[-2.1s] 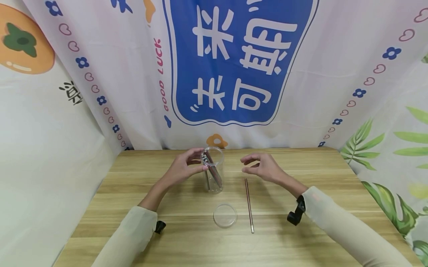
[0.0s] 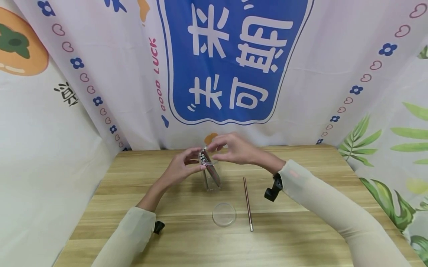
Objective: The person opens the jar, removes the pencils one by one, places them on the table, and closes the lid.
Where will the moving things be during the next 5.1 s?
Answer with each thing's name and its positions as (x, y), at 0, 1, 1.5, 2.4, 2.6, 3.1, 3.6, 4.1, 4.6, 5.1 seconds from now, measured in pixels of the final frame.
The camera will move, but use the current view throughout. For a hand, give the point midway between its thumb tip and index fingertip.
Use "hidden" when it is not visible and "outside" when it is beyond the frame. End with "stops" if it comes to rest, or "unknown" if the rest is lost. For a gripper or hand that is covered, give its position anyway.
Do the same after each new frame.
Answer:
red pencil: hidden hidden hidden hidden hidden (209, 166) (212, 160) (215, 153) (218, 147) (221, 141)
right hand: (204, 155) (200, 161) (199, 162) (201, 158) (201, 157) (202, 154) (205, 144) (210, 135) (214, 129) (218, 122)

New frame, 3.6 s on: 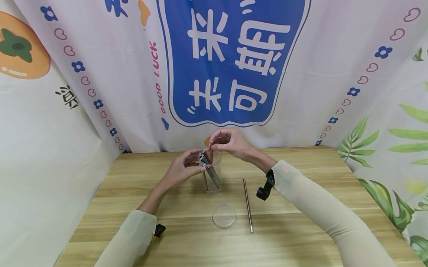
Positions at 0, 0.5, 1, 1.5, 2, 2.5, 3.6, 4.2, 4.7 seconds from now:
red pencil: (211, 161) (214, 155) (218, 148) (220, 143) (224, 136) (228, 129) (251, 146) (256, 164) (256, 176)
right hand: (205, 146) (209, 137) (214, 130) (218, 123) (225, 114) (233, 106) (248, 117) (248, 137) (247, 150)

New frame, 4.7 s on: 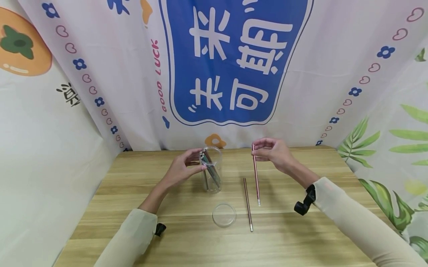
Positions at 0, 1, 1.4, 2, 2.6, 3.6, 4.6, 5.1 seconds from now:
red pencil: (256, 175) (254, 194) (254, 198) (254, 201) stops
right hand: (247, 149) (244, 169) (245, 174) (244, 178) (243, 179) (242, 180) (240, 168) (236, 161)

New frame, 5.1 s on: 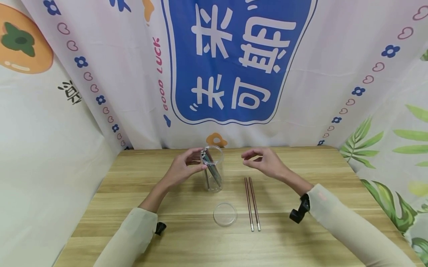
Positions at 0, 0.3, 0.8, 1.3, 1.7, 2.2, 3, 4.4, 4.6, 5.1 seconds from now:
right hand: (237, 160) (232, 156) (222, 153) (212, 150) (206, 154) (202, 156) (200, 157) (200, 155) (200, 154) (201, 152)

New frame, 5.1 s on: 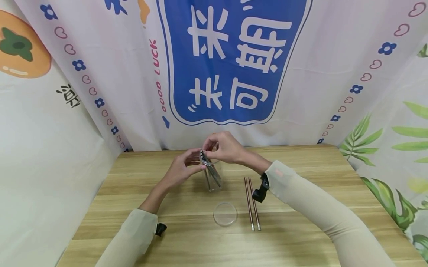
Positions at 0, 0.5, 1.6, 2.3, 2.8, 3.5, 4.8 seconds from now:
teal pencil: (209, 167) (208, 163) (216, 150) (220, 142) (225, 137) (234, 133) (255, 166)
right hand: (199, 152) (201, 148) (211, 132) (220, 119) (228, 112) (241, 107) (250, 139)

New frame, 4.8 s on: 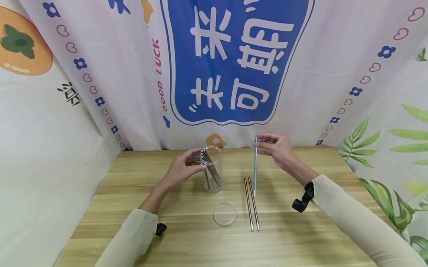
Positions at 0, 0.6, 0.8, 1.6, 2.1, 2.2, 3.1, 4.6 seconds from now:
teal pencil: (255, 166) (261, 181) (261, 185) (262, 198) (260, 202) stops
right hand: (250, 140) (252, 157) (251, 161) (251, 174) (249, 178) (248, 179) (247, 180) (245, 170)

